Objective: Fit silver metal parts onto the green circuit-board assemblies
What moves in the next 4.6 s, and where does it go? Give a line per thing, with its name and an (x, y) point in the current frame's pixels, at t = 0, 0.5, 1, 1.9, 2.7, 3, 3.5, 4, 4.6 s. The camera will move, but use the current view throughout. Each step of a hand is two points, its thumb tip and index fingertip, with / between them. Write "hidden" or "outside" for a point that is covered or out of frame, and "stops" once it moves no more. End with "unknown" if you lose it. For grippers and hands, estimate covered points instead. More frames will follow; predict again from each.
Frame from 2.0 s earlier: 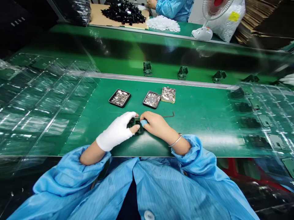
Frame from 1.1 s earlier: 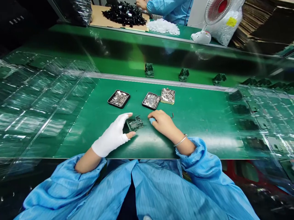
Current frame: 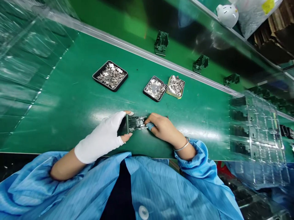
green circuit-board assembly: (136, 123) (133, 122) (134, 122) (142, 133) (136, 123) (137, 124) (137, 125) (137, 125) (138, 119)
left hand: (130, 131)/(131, 114) (131, 131)/(130, 114) (131, 128)/(132, 109) (146, 124)/(143, 124) (134, 114)/(139, 111) (136, 116)/(140, 115) (134, 116)/(140, 115) (140, 113)/(139, 110) (128, 110)/(125, 96)
right hand: (153, 127)/(145, 126) (147, 119)/(145, 118) (155, 110)/(149, 108) (149, 119)/(146, 122) (145, 115)/(141, 116) (144, 117)/(139, 118) (144, 118)/(140, 118) (142, 117)/(141, 113) (136, 130)/(136, 110)

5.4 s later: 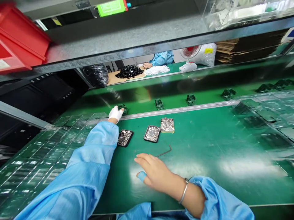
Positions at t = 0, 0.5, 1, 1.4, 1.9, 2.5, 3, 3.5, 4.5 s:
green circuit-board assembly: hidden hidden hidden hidden hidden hidden (127, 146) (136, 167) (131, 170)
left hand: (124, 110)/(117, 107) (85, 113)/(84, 112) (62, 132)/(60, 131) (68, 128)/(74, 126) unknown
right hand: (142, 176)/(133, 161) (145, 175)/(135, 166) (148, 165)/(139, 162) (149, 158)/(145, 155) (147, 163)/(141, 160) (149, 161)/(143, 158) (143, 166)/(138, 150) (145, 163)/(143, 165) (138, 180)/(131, 175)

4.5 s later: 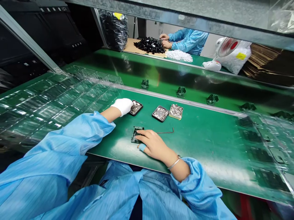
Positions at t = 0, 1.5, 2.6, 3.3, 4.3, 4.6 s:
green circuit-board assembly: (137, 135) (144, 134) (142, 137) (144, 139) (146, 136) (143, 143)
left hand: (129, 109)/(129, 109) (148, 129)/(144, 133) (145, 141)/(146, 129) (145, 143)/(147, 130) (148, 140)/(147, 128) (142, 137)/(144, 134)
right hand: (141, 144)/(136, 139) (149, 136)/(143, 134) (151, 135)/(148, 136) (151, 135)/(149, 136) (154, 136)/(149, 132) (150, 141)/(142, 136)

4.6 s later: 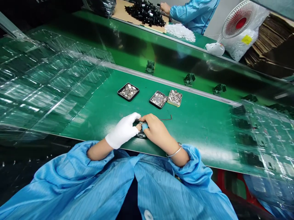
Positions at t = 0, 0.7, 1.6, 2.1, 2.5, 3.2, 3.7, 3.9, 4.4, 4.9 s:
left hand: (140, 124)/(141, 121) (138, 123)/(140, 123) (129, 112)/(132, 113) (140, 123)/(133, 128) (141, 137)/(140, 117) (141, 131)/(142, 119) (140, 124)/(139, 125) (139, 124)/(138, 126) (139, 130)/(139, 116) (135, 133)/(137, 118)
right hand: (148, 127)/(140, 123) (146, 127)/(139, 123) (155, 102)/(152, 103) (141, 122)/(139, 124) (150, 122)/(148, 124) (147, 124)/(144, 124) (147, 127)/(143, 126) (148, 128)/(142, 127) (157, 121)/(152, 120) (154, 128)/(148, 127)

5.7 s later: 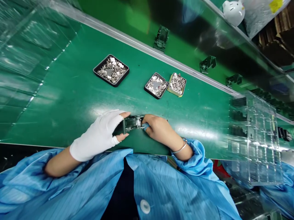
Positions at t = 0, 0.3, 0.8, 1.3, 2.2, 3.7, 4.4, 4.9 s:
green circuit-board assembly: (132, 123) (131, 124) (132, 125) (139, 131) (139, 131) (138, 126) (138, 127) (142, 110)
left hand: (127, 131)/(130, 114) (127, 131)/(125, 117) (128, 126)/(130, 111) (127, 127)/(123, 104) (145, 121)/(135, 126) (136, 119)/(140, 114) (134, 112)/(133, 101) (139, 122)/(136, 102)
right hand: (150, 127)/(143, 126) (147, 119)/(145, 119) (157, 109)/(151, 106) (181, 85)/(176, 82) (148, 125)/(144, 123) (144, 120)/(141, 121) (149, 112)/(146, 109) (142, 109)/(143, 98)

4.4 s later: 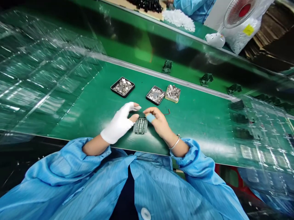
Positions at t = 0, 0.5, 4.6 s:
green circuit-board assembly: (141, 126) (144, 112) (134, 56)
left hand: (137, 113)/(136, 105) (141, 121)/(139, 106) (131, 69)/(129, 64)
right hand: (148, 113)/(147, 111) (143, 111)/(144, 103) (142, 130)/(135, 111)

